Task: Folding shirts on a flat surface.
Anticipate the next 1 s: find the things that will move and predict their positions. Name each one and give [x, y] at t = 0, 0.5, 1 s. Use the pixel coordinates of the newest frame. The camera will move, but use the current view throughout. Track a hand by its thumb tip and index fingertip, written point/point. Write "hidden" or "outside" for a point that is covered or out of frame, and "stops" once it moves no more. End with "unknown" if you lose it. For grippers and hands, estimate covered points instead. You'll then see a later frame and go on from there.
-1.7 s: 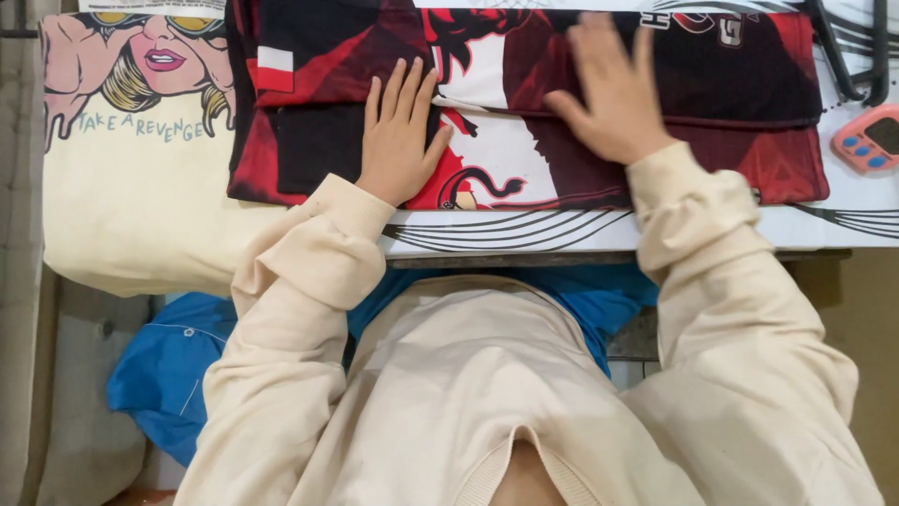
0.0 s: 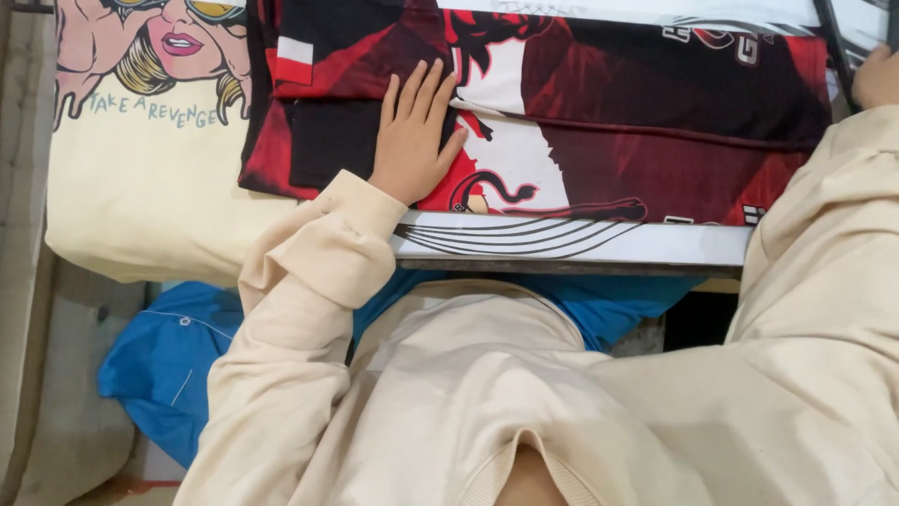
left hand: [465, 131]/[451, 73] [301, 97]/[270, 55] [293, 104]/[264, 81]

